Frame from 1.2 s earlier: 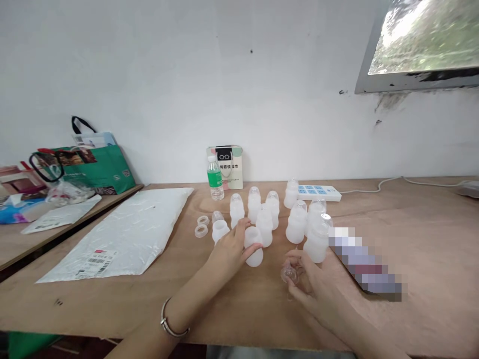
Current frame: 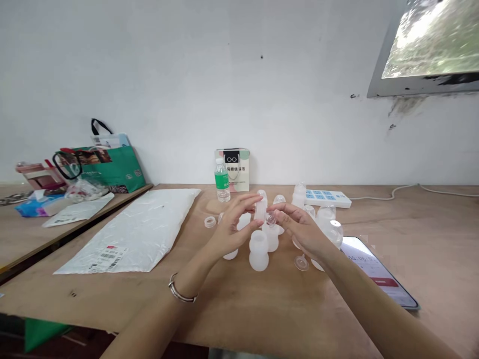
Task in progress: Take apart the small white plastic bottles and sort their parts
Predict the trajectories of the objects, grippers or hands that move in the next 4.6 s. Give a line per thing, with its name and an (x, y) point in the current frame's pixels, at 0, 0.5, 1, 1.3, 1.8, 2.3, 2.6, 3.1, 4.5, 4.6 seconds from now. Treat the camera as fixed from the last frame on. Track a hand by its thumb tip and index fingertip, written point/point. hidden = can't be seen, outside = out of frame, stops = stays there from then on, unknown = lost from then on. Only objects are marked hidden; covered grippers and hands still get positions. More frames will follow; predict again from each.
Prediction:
white plastic bottle body: (259, 251) (259, 251) (259, 251) (259, 251) (259, 251) (259, 251) (259, 251) (260, 251) (258, 239) (261, 242)
clear bottle nipple: (272, 216) (267, 222) (265, 228) (266, 229) (267, 233) (268, 230) (268, 232) (282, 214) stops
white screw ring: (259, 207) (264, 222) (263, 228) (263, 230) (267, 233) (269, 230) (270, 232) (283, 221) (282, 218) (280, 217)
left hand: (262, 221)/(266, 202) (265, 233)/(260, 227) (259, 228)/(263, 232) (261, 229)/(262, 234) (260, 226)/(258, 229) (261, 228)/(256, 231) (260, 228)/(255, 231) (264, 257)/(255, 228) (250, 241)/(259, 247) (259, 254)/(259, 253)
right hand: (273, 211)/(268, 214) (269, 228)/(267, 227) (265, 237)/(274, 232) (262, 242)/(265, 217) (266, 242)/(263, 225) (267, 238)/(264, 223) (264, 242)/(264, 225) (276, 224)/(288, 212) (285, 217)/(276, 206) (284, 219)/(275, 209)

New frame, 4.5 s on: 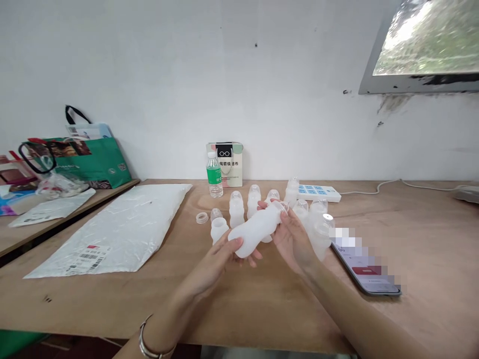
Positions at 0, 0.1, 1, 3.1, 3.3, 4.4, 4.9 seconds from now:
white plastic bottle body: (251, 233) (255, 236) (251, 248) (261, 254) (260, 254) (259, 254) (252, 228)
clear bottle nipple: (280, 207) (277, 207) (277, 227) (260, 233) (259, 235) (256, 231) (249, 208)
white screw ring: (276, 211) (275, 211) (272, 231) (260, 237) (259, 238) (257, 240) (250, 216)
clear dome cap: hidden hidden hidden hidden hidden (258, 229) (249, 207)
left hand: (244, 236)/(252, 241) (252, 249)/(252, 248) (252, 261)/(246, 242) (240, 236)/(235, 248) (214, 200)/(214, 201) (263, 235)/(266, 221) (237, 197)/(239, 187)
right hand: (280, 211)/(270, 200) (279, 213)/(269, 203) (266, 226)/(266, 220) (252, 239)/(258, 231) (249, 242)/(255, 235) (244, 248)/(254, 234) (275, 278)/(275, 265)

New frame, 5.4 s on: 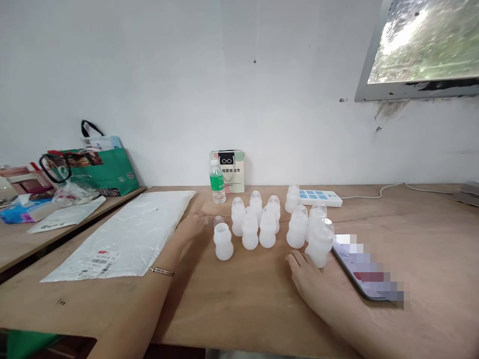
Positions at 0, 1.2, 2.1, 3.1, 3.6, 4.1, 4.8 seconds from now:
clear bottle nipple: hidden (270, 229) (266, 233) (270, 234) (269, 229) (273, 237) (256, 236)
white screw ring: (204, 220) (264, 227) (269, 233) (271, 234) (273, 231) (278, 237) (263, 235)
clear dome cap: (219, 220) (219, 220) (219, 220) (216, 214) (214, 211) (269, 237) (254, 236)
left hand: (210, 217)/(210, 210) (261, 231)/(261, 213) (258, 233)/(261, 234) (232, 218)/(236, 212) (218, 206)/(214, 202) (282, 253)/(281, 230) (262, 242)/(258, 226)
right hand: (308, 270)/(292, 271) (271, 227)/(271, 228) (262, 243)/(263, 228) (270, 237)/(267, 225) (272, 230)/(270, 222) (284, 224)/(267, 226) (292, 222)/(264, 217)

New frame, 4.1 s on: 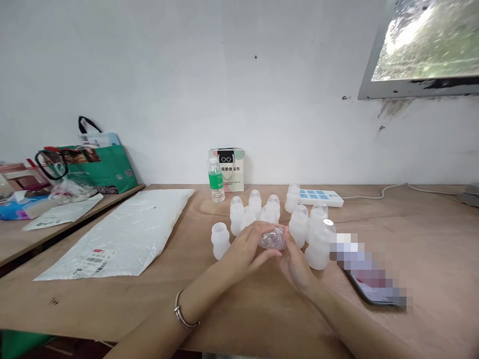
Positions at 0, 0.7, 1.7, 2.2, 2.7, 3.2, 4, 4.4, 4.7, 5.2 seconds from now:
white plastic bottle body: (221, 240) (221, 240) (247, 251) (264, 245) (277, 254) (283, 256) (279, 265) (276, 263) stops
clear bottle nipple: (273, 238) (256, 237) (221, 230) (228, 231) (238, 237) (245, 235) (239, 245) (240, 242) (239, 250) (240, 243)
white screw ring: (278, 238) (263, 236) (229, 235) (236, 235) (247, 241) (255, 240) (249, 249) (248, 248) (248, 253) (249, 249)
clear dome cap: (269, 238) (254, 237) (217, 229) (225, 230) (236, 236) (242, 234) (237, 244) (238, 241) (237, 249) (238, 242)
left hand: (283, 255)/(282, 231) (262, 243)/(257, 226) (236, 237)/(229, 224) (240, 232)/(237, 227) (248, 241)/(248, 234) (254, 248)/(254, 238) (254, 262)/(252, 246) (255, 245)/(254, 239) (257, 255)/(253, 246) (258, 255)/(248, 239)
right hand: (285, 225)/(268, 226) (294, 223)/(264, 217) (245, 265)/(249, 240) (271, 257)/(264, 238) (273, 265)/(273, 244) (278, 267)/(283, 247) (279, 272)/(277, 255) (273, 275)/(274, 255) (275, 263)/(274, 266) (269, 265)/(269, 262)

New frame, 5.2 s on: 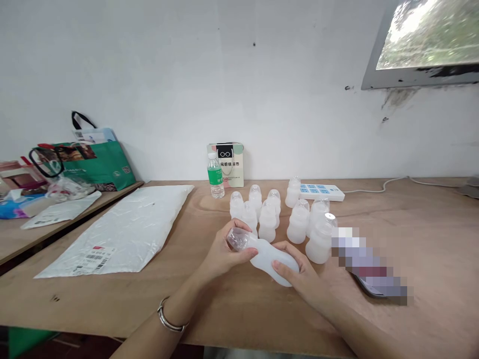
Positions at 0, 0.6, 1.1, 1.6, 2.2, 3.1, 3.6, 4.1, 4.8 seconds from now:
white plastic bottle body: (274, 261) (272, 274) (282, 270) (283, 268) (278, 264) (272, 258) (281, 253) (285, 240) (285, 240)
clear bottle nipple: (239, 239) (250, 237) (257, 238) (259, 232) (255, 246) (232, 244) (241, 241) (267, 255) (262, 260)
white screw ring: (249, 244) (255, 245) (262, 246) (264, 241) (259, 251) (239, 244) (249, 243) (270, 256) (265, 260)
clear dome cap: (237, 238) (249, 236) (201, 208) (219, 238) stops
left hand: (258, 251)/(248, 234) (262, 242)/(262, 239) (212, 205)/(213, 205) (227, 240)/(218, 222) (274, 253)/(265, 245) (250, 238)/(238, 241) (255, 256)/(250, 234) (267, 280)/(272, 242) (253, 260)/(256, 259)
right hand: (270, 261)/(269, 258) (265, 270)/(263, 261) (273, 272)/(268, 260) (274, 263)/(271, 255) (267, 279)/(264, 252) (277, 266)/(271, 249) (276, 266)/(290, 235) (275, 252)/(266, 237) (263, 263)/(261, 247)

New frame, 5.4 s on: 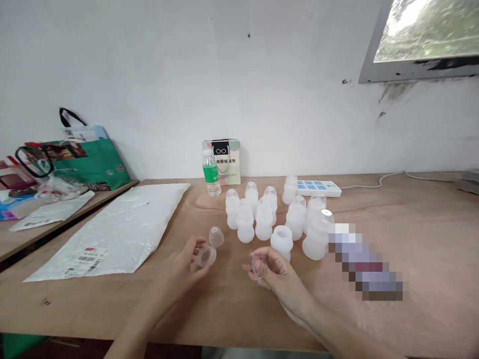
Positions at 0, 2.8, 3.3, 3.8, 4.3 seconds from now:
white plastic bottle body: (245, 226) (245, 226) (245, 226) (250, 226) (280, 247)
clear bottle nipple: (245, 204) (245, 204) (245, 204) (236, 205) (223, 207)
clear bottle nipple: (259, 269) (228, 259) stops
white screw ring: (245, 211) (245, 211) (245, 211) (247, 213) (232, 217)
clear dome cap: (245, 203) (245, 203) (245, 203) (246, 204) (222, 205)
right hand: (254, 261)/(255, 264) (361, 246)/(376, 246) (355, 250)/(372, 245) unknown

